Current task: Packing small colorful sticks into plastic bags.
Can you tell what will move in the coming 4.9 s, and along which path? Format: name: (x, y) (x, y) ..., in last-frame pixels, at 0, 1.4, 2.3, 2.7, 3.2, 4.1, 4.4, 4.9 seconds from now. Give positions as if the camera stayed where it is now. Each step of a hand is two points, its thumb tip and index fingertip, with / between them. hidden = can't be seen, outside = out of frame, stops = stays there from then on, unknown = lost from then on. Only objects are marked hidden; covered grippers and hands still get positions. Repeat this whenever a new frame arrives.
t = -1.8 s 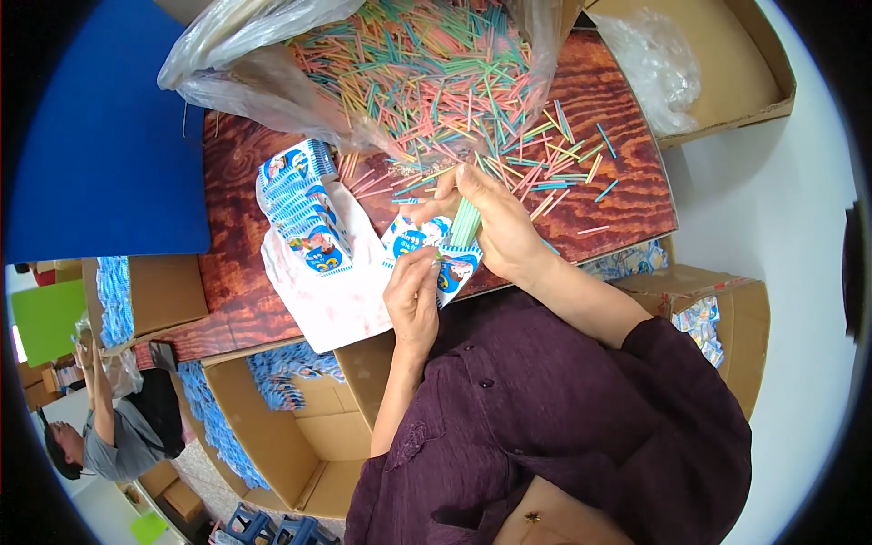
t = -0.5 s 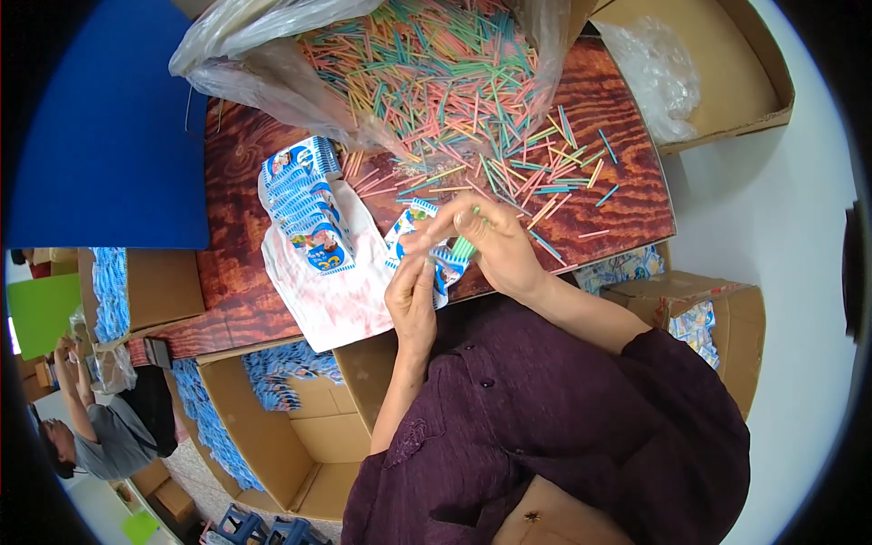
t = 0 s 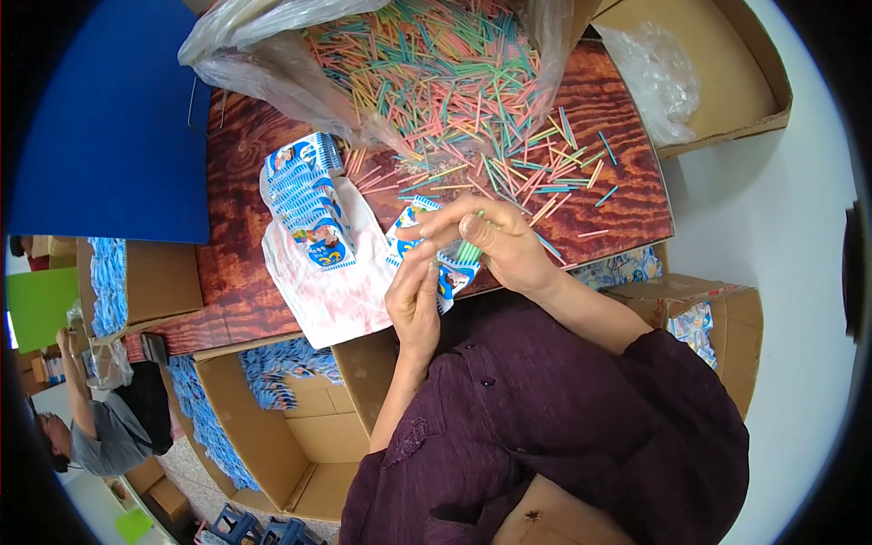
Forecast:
blue and white printed bag: (454, 275) (319, 253) stops
blue and white printed bag: (411, 228) (411, 228) (424, 225) (421, 234) (422, 231) (415, 232) (413, 236) (447, 168)
bunch of colorful sticks: hidden hidden hidden hidden hidden (492, 16) (479, 5) (453, 216)
left hand: (434, 269)/(437, 258) (321, 244)/(287, 243) (414, 258)/(410, 254) (400, 251)/(398, 251) (404, 253)/(406, 249) (397, 257)/(401, 258) (393, 257)/(397, 257) (421, 189)/(433, 191)
right hand: (472, 220)/(426, 235) (448, 255)/(439, 239) (436, 238)/(436, 229) (480, 89)/(476, 74) (482, 65)/(480, 54) (476, 18)/(483, 32) (472, 6)/(474, 15) (451, 223)/(453, 230)

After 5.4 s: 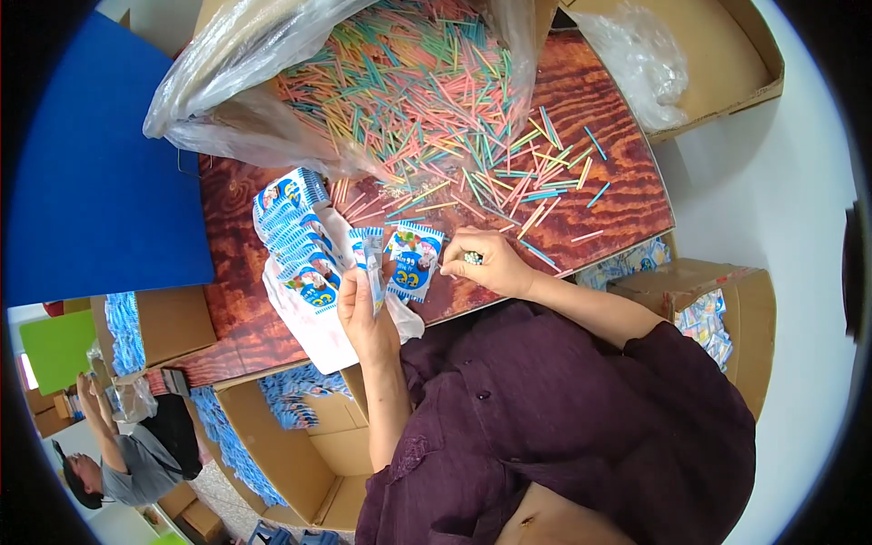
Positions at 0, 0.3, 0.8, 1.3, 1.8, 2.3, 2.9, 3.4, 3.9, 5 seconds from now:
blue and white printed bag: (368, 262) (369, 269) (434, 280) (420, 280) (407, 286) (424, 290) (417, 294) (410, 313) (394, 315) (319, 291)
bunch of colorful sticks: (471, 258) (471, 263) (447, 232) (417, 281) hidden hidden hidden hidden hidden hidden
left hand: (358, 276)/(370, 271) (366, 288)/(373, 280) (410, 299)/(410, 287) (405, 294)/(405, 281) (392, 299)/(390, 283) (404, 299)/(405, 282) (409, 293)/(411, 278) (431, 319)/(418, 288) (401, 324)/(396, 311) (413, 271)/(406, 275)
right hand: (443, 268)/(450, 265) (445, 273)/(449, 267) (447, 168)/(412, 199) (396, 308)/(372, 271) (456, 262)/(445, 246) (449, 257)/(444, 256) (422, 282)/(419, 276) (433, 315)/(422, 312) (401, 306)/(393, 300) (430, 248)/(434, 236)

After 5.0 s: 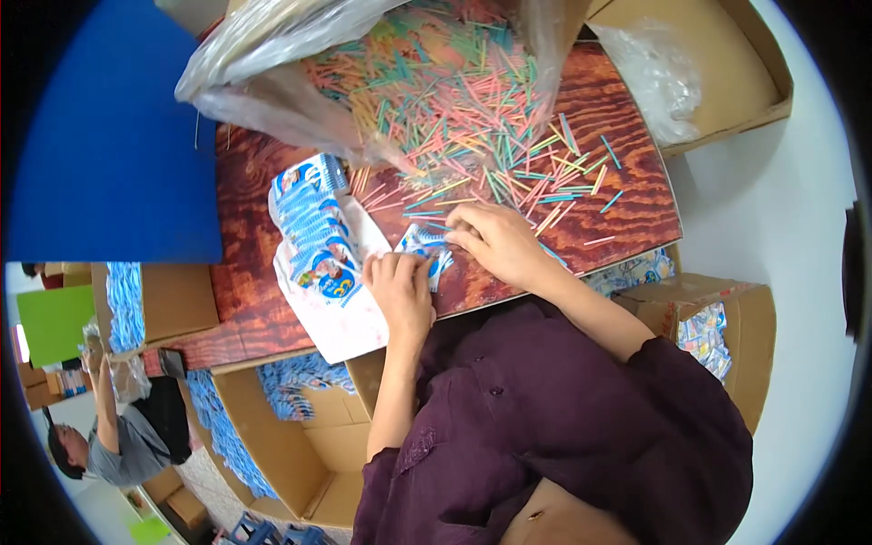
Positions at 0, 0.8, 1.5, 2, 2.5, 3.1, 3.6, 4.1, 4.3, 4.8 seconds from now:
blue and white printed bag: (424, 252) (429, 244) (425, 251) (424, 252) (419, 246) (399, 213) (409, 224) (387, 258) (393, 264) (416, 269)
bunch of colorful sticks: hidden hidden hidden (483, 40) (482, 75) (463, 126) (464, 219) (481, 231) (484, 235) (490, 237)
left hand: (428, 263)/(421, 265) (426, 257)/(427, 258) (418, 262)/(420, 262) (415, 266)/(418, 263) (410, 259)/(413, 256) (394, 230)/(402, 227) (398, 235)/(408, 234) (379, 269)/(385, 267) (385, 277)/(389, 274) unknown
right hand: (449, 239)/(453, 228) (450, 219)/(458, 219) (504, 66)/(503, 59) (497, 44)/(496, 41) (473, 72)/(462, 81) (467, 129)/(461, 140) (439, 241)/(441, 240) (454, 242)/(459, 241) (457, 245)/(461, 245) (462, 240)/(461, 239)

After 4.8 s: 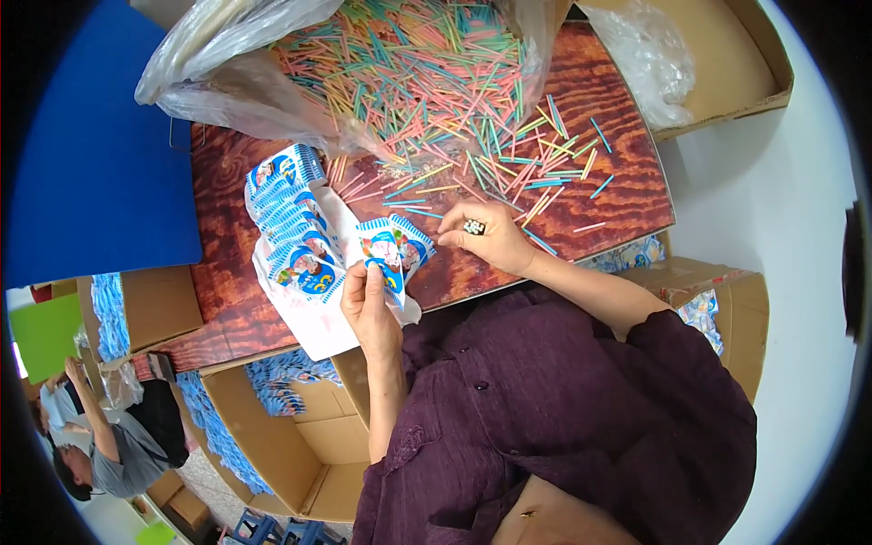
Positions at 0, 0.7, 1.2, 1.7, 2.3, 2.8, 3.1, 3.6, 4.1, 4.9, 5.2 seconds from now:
blue and white printed bag: (396, 264) (429, 269) (439, 274) (415, 256) (314, 295) (309, 281) stops
blue and white printed bag: (414, 245) (414, 245) (414, 245) (414, 245) (414, 245) (399, 241) (405, 246) (404, 246) (407, 247) (387, 257) (399, 255)
bunch of colorful sticks: (473, 228) (475, 214) (449, 227) hidden hidden hidden hidden hidden hidden hidden hidden
right hand: (444, 231)/(443, 230) (470, 168)/(444, 191) (445, 169)/(408, 200) (432, 281)/(402, 215) (413, 288)/(388, 274) (437, 247)/(424, 239) (439, 235)/(430, 228) (422, 238)/(422, 229) (418, 246)/(422, 238) (444, 147)/(442, 141) (473, 80)/(464, 65)

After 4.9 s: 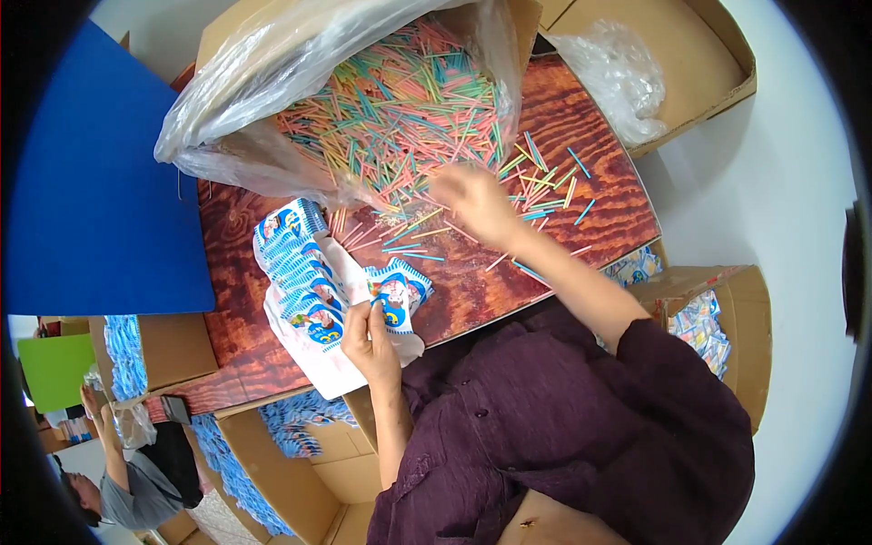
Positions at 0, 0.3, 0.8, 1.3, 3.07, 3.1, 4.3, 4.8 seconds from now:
blue and white printed bag: (391, 296) (402, 294) (391, 296) (395, 293) (366, 280) (367, 281) (428, 316) (410, 312)
bunch of pink sticks: hidden hidden hidden (446, 106) (461, 261) (461, 263) (428, 283) (404, 302)
left hand: (379, 303)/(380, 305) (388, 303)/(391, 305) (379, 305)/(384, 305) (384, 305)/(389, 305) (364, 296)/(372, 290) (365, 298)/(373, 291) (406, 318)/(408, 310) (398, 320)/(391, 304)
right hand: (437, 192)/(434, 187) (458, 126)/(449, 112) (444, 108)/(446, 94) (426, 105)/(423, 110) (435, 274)/(439, 267) (435, 273)/(438, 268) (411, 233)/(385, 257) (423, 322)/(390, 266)

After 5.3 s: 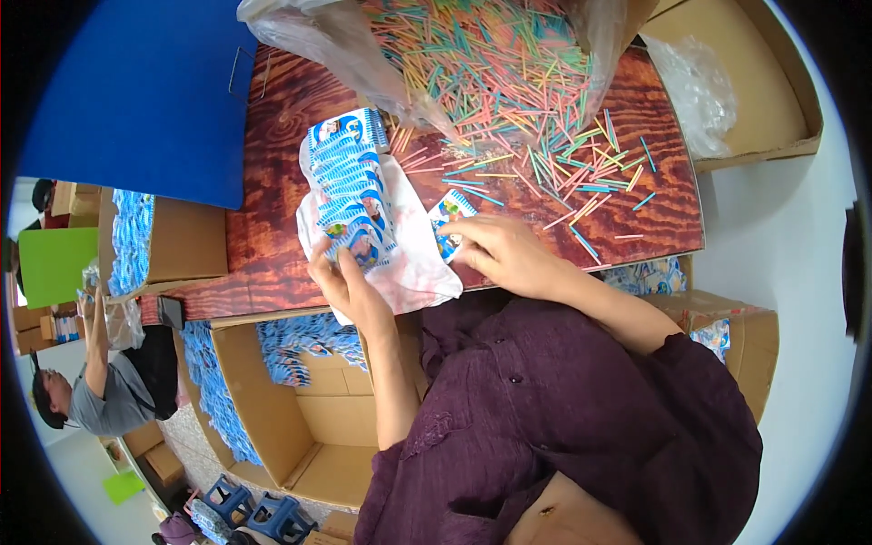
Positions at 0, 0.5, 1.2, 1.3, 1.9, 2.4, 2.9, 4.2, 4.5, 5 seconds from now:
blue and white printed bag: (451, 219) (453, 214) (454, 219) (453, 214) (456, 209) (454, 214) (451, 211) (479, 158) (529, 162) (473, 184)
bunch of colorful sticks: hidden hidden hidden hidden hidden hidden hidden (549, 77) (538, 120) (514, 199)
left hand: (348, 250)/(338, 241) (460, 239)/(448, 221) (444, 237)/(445, 235) (454, 240)/(456, 237) (446, 232)/(443, 230) (441, 230)/(441, 230) (449, 230)/(450, 228) (465, 177)/(472, 173) (513, 175)/(515, 173) (463, 204)/(468, 198)
right hand: (462, 256)/(443, 229) (482, 222)/(472, 209) (472, 207)/(476, 225) (459, 208)/(467, 226) (468, 206)/(482, 208) (517, 130)/(509, 129) (556, 66)/(548, 49) (544, 100)/(548, 105) (502, 206)/(506, 218) (489, 208)/(485, 216)

